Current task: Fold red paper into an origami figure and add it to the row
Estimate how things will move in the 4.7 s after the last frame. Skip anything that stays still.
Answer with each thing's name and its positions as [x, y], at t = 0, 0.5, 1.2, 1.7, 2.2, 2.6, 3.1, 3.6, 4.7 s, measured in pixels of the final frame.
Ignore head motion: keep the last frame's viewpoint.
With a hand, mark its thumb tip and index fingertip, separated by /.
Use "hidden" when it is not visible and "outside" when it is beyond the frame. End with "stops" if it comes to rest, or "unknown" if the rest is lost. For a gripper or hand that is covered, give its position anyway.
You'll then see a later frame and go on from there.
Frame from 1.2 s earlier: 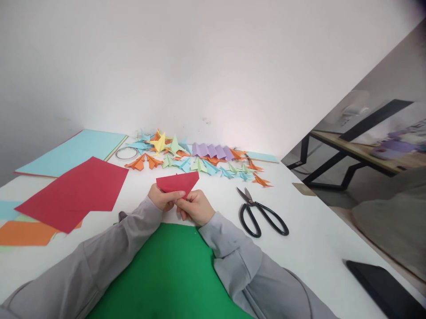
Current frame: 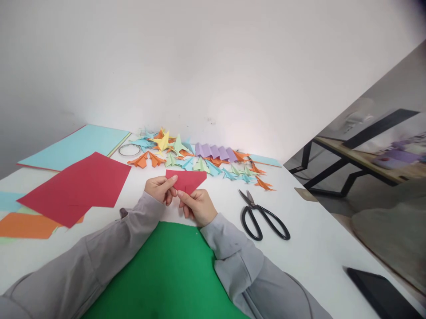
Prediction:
left hand: [179, 174]/[174, 192] [181, 175]/[177, 195] [188, 192]/[179, 203] [190, 192]/[181, 197] [182, 178]/[176, 200] [185, 183]/[178, 199] [184, 182]/[181, 184] [182, 187]/[179, 187] [186, 188]/[185, 180]
right hand: [177, 191]/[179, 208] [176, 192]/[180, 207] [184, 184]/[189, 200] [203, 175]/[191, 200] [175, 191]/[181, 213] [179, 189]/[180, 209] [198, 177]/[184, 196] [187, 187]/[186, 183] [193, 188]/[190, 188]

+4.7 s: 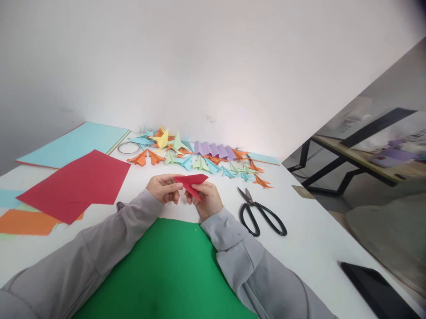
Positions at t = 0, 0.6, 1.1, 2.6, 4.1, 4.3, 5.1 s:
small folded red paper: [191, 183] [193, 183] [190, 187] [190, 192] [190, 186] [191, 183] [185, 177]
left hand: [185, 185]/[184, 177] [185, 179]/[178, 189] [184, 181]/[179, 188] [187, 190]/[183, 190] [184, 180]/[173, 192] [183, 178]/[172, 189] [178, 172]/[173, 186]
right hand: [192, 185]/[189, 185] [184, 183]/[182, 189] [188, 181]/[186, 182] [192, 179]/[192, 185] [187, 182]/[188, 184] [181, 186]/[183, 192] [188, 181]/[193, 194]

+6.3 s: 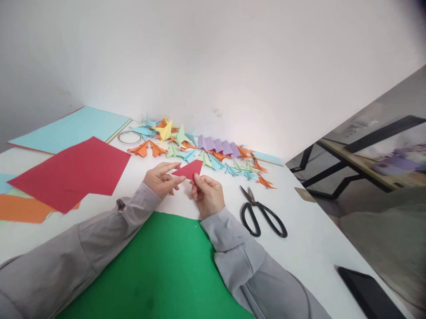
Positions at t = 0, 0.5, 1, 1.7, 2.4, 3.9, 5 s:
small folded red paper: [190, 170] [191, 173] [191, 176] [183, 184] [179, 195] [177, 196] [177, 191]
left hand: [186, 177]/[183, 164] [182, 178]/[183, 175] [185, 176]/[183, 171] [181, 170]/[178, 169] [185, 176]/[181, 175] [185, 175]/[180, 171] [183, 178]/[182, 172]
right hand: [195, 173]/[193, 185] [205, 169]/[191, 182] [191, 177]/[191, 179] [188, 180]/[189, 180] [186, 182]/[186, 183] stops

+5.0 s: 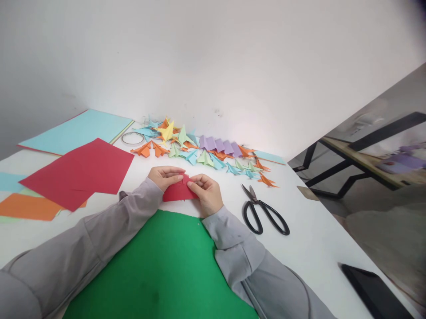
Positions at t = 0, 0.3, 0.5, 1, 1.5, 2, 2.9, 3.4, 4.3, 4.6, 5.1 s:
right hand: [187, 182]/[190, 182] [187, 181]/[190, 182] [187, 180]/[190, 183] [188, 180]/[189, 188] [187, 181]/[187, 190] [187, 182]/[188, 193] [186, 183]/[190, 194] [186, 183]/[189, 195] [187, 183]/[191, 195] [183, 184]/[185, 189] [181, 185]/[185, 191]

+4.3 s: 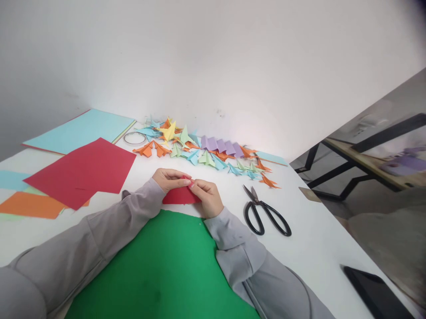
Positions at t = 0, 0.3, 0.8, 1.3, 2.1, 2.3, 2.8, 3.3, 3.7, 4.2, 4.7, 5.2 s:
small folded red paper: [182, 193] [180, 191] [179, 191] [179, 190] [179, 192] [179, 193] [177, 195] [177, 194] [177, 195] [177, 194] [176, 200] [176, 199]
left hand: [193, 180]/[190, 176] [191, 177]/[187, 174] [191, 176]/[187, 173] [191, 175]/[186, 174] [191, 176]/[188, 176] [192, 179]/[188, 177] [188, 179]/[187, 176] [188, 179]/[185, 176] [189, 179]/[186, 176] [187, 173]/[186, 169] [190, 185]/[188, 175] [189, 177]/[188, 173]
right hand: [189, 183]/[193, 195] [185, 184]/[187, 189] [183, 185]/[187, 191] [185, 183]/[186, 191] [185, 183]/[187, 190] [184, 185]/[186, 192] [183, 187]/[183, 190] [182, 188]/[183, 190] [183, 186]/[183, 192] [184, 186]/[186, 193] [182, 189]/[185, 197] [182, 189]/[185, 197]

